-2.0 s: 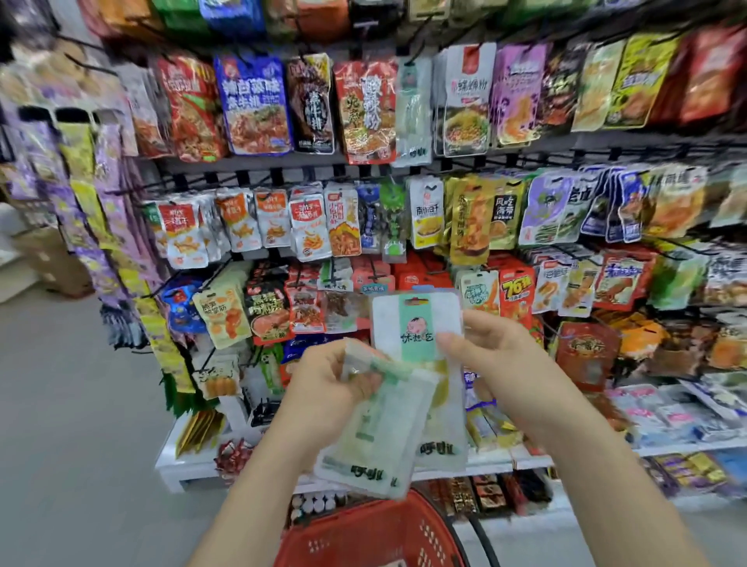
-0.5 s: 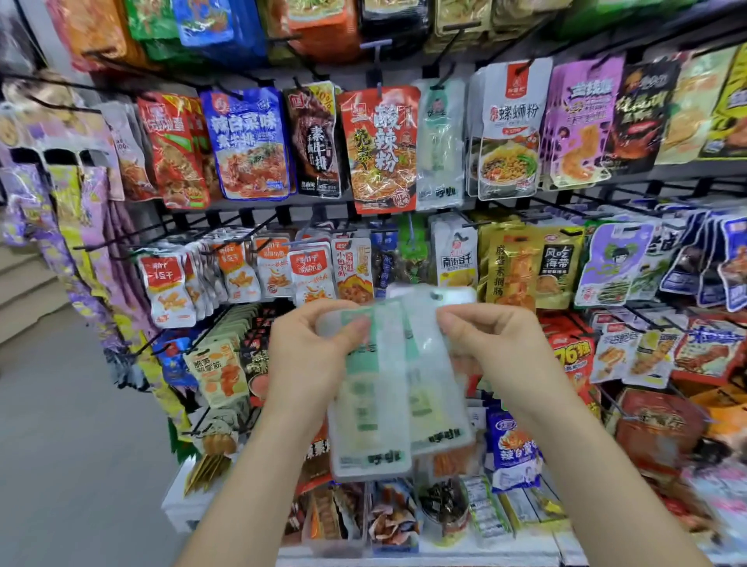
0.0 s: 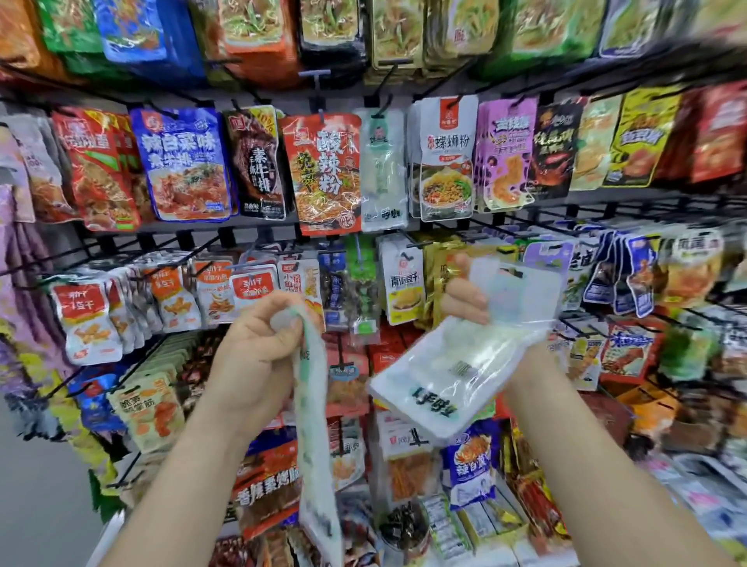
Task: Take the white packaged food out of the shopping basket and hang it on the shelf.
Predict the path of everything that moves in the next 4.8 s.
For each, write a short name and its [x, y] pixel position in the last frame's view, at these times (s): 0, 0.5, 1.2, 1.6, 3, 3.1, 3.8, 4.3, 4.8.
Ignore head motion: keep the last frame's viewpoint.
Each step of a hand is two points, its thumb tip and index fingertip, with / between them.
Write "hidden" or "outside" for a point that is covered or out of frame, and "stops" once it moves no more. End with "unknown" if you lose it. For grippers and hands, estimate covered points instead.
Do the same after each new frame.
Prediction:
white snack packet with green label: [437, 329] [495, 269] [441, 188] [401, 144] [389, 142] [387, 143] [398, 135] hidden hidden
white snack packet with green label: hidden hidden [387, 242] [354, 227] [357, 238] [356, 240] [422, 196] [420, 195] [406, 158]
white snack packet with green label: [315, 433] [434, 361] [418, 230] [391, 211] [393, 233] [394, 235] [392, 218] [349, 220] [362, 219]
left hand: [325, 327]/[313, 318] [438, 288]/[437, 278] [402, 159]/[412, 149] [378, 139]/[389, 102] [400, 158]/[384, 110] [399, 160]/[380, 113] [382, 154]/[381, 113] [321, 163]/[358, 133] [378, 131]/[365, 165]

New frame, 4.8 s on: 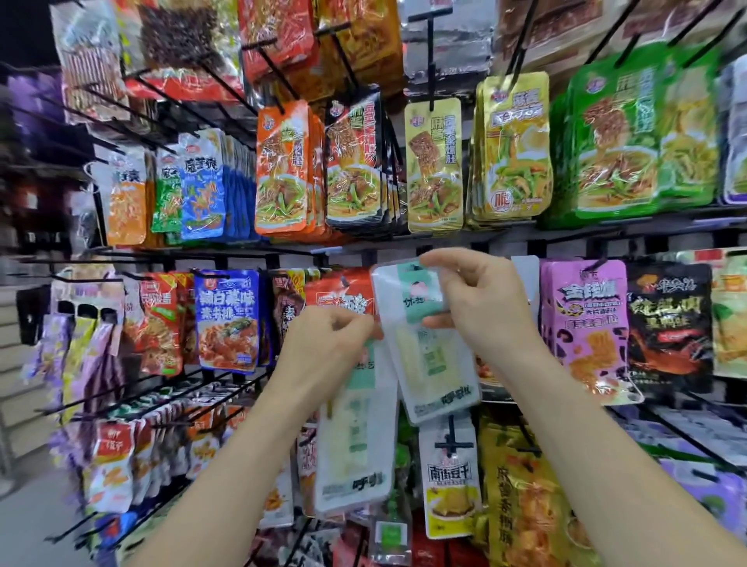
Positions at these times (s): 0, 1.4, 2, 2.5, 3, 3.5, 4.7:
white snack packet with green label: [425, 341] [437, 328] [431, 326] [423, 313] [423, 313] hidden hidden
white snack packet with green label: [356, 421] [387, 406] [383, 401] [389, 409] [411, 384] [425, 344] [428, 336]
left hand: [383, 315]/[375, 345] [429, 300]/[413, 263] [412, 313]/[408, 262] [388, 287]/[412, 288] [399, 321]/[405, 310] [407, 279]/[413, 242] [418, 354]/[405, 283]
right hand: [443, 265]/[417, 258] [451, 282]/[439, 248] [431, 309]/[424, 253] [414, 333]/[406, 332] [434, 332]/[430, 316] [432, 324]/[435, 339] [452, 331]/[441, 275]

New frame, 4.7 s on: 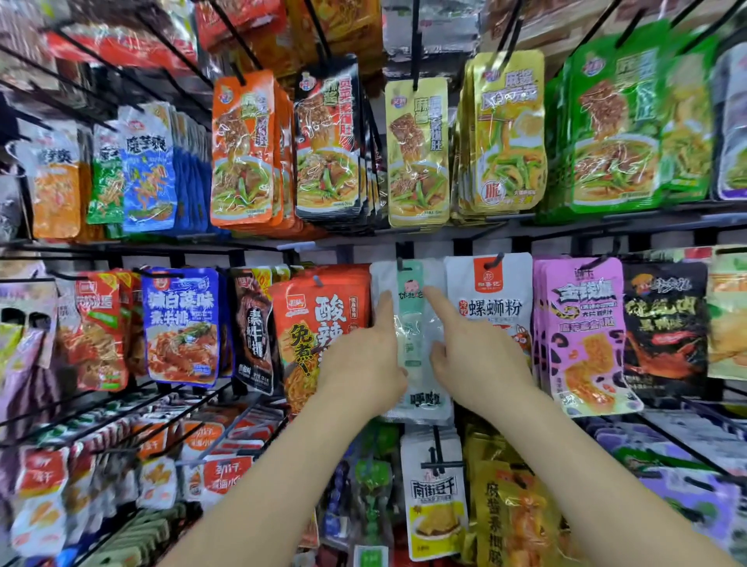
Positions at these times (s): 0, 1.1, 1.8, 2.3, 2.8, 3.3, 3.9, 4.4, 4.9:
left hand: [400, 361]/[386, 283] [388, 377]/[401, 365] outside outside outside outside outside outside outside
right hand: [437, 336]/[425, 274] [434, 369]/[413, 341] outside unknown

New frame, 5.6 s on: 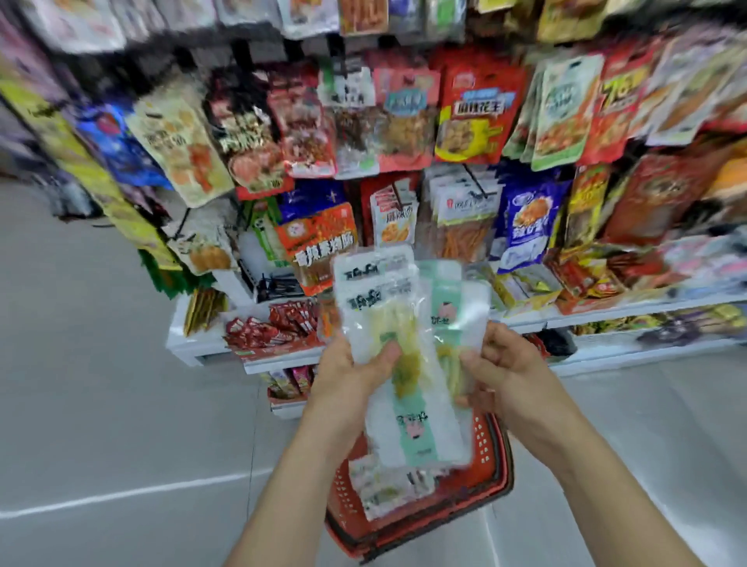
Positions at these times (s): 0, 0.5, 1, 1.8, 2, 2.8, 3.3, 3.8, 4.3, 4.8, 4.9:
white snack packet with green label: [458, 345] [478, 240] [619, 60] outside outside outside outside outside outside outside outside
bunch of white snack packets: [397, 362] [393, 281] [484, 160] outside outside outside outside outside outside outside outside
left hand: [402, 350]/[391, 324] [410, 219]/[358, 184] [494, 86]/[448, 87] outside outside outside outside outside outside outside outside
right hand: [456, 351]/[451, 335] [393, 248]/[425, 191] [647, 42]/[608, 98] outside outside outside outside outside outside outside outside

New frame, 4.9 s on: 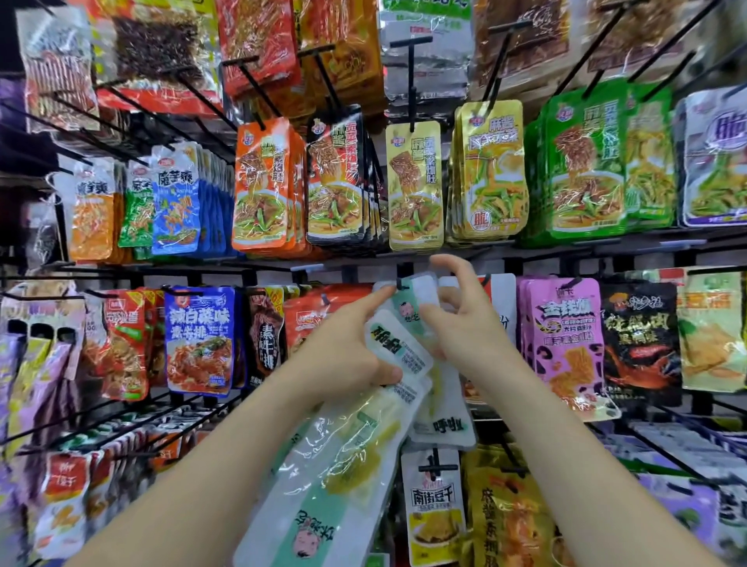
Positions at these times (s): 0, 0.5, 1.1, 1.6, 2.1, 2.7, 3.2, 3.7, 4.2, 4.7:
white snack packet with green label: [430, 360] [409, 339] [406, 336] [413, 346] [402, 346] stops
white snack packet with green label: hidden hidden hidden hidden hidden [403, 451] [384, 459] [484, 432] [444, 483] [376, 488]
bunch of white snack packets: [338, 456] [356, 464] [377, 464] [371, 479] [369, 483] [360, 482] [346, 505] [253, 497] outside outside
left hand: [399, 376]/[395, 282] [396, 389]/[398, 298] [407, 389]/[393, 310] [396, 401]/[394, 341] [336, 382]/[320, 357] [319, 374]/[324, 359] [332, 405]/[295, 343] [293, 405]/[280, 365] [394, 480]/[393, 471] [285, 513]/[282, 485]
right hand: [422, 300]/[422, 259] [425, 315]/[403, 279] [415, 327]/[402, 277] [399, 312]/[404, 286] [385, 544]/[379, 466] [429, 489]/[405, 474] [413, 501]/[393, 484] [488, 401]/[490, 398] [399, 424]/[426, 418] [399, 413]/[395, 421]

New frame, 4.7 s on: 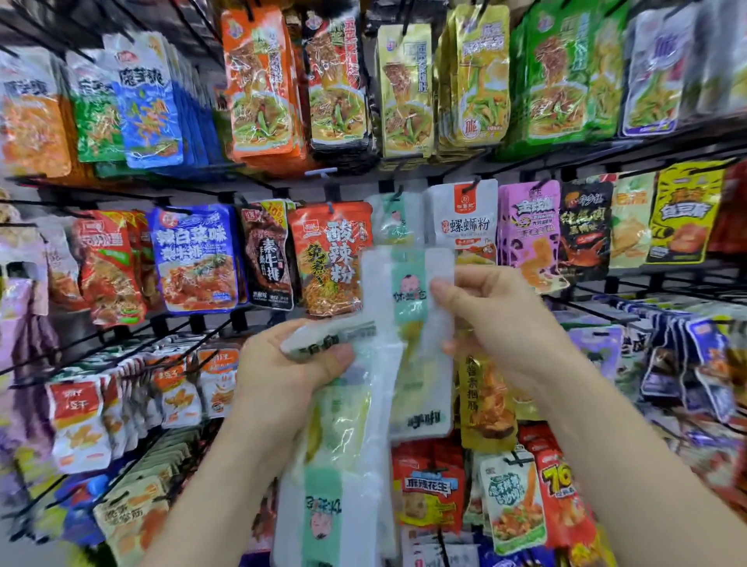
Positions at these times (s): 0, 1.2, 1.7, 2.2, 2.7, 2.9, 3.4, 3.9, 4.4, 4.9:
white snack packet with green label: [411, 341] [421, 263] [408, 245] [419, 259] [404, 247] [406, 241] [403, 247] [399, 233] [405, 240] [405, 240]
bunch of white snack packets: [336, 444] [366, 318] [365, 314] [363, 327] [367, 326] [377, 324] [382, 335] [381, 319] [387, 314] [423, 365]
left hand: [357, 354]/[349, 338] [392, 266]/[396, 236] [391, 261]/[390, 220] [400, 281]/[393, 223] [403, 281]/[381, 215] [416, 277]/[390, 211] [418, 288]/[394, 233] [385, 263]/[377, 230] [364, 249]/[355, 226] [399, 344]/[400, 296]
right hand: [426, 283]/[419, 294] [413, 209]/[409, 194] [403, 193]/[402, 175] [406, 216]/[405, 179] [406, 217]/[417, 174] [434, 197]/[423, 178] [398, 230]/[385, 211] [381, 221]/[380, 211] [388, 323]/[370, 288] [401, 356]/[380, 322]

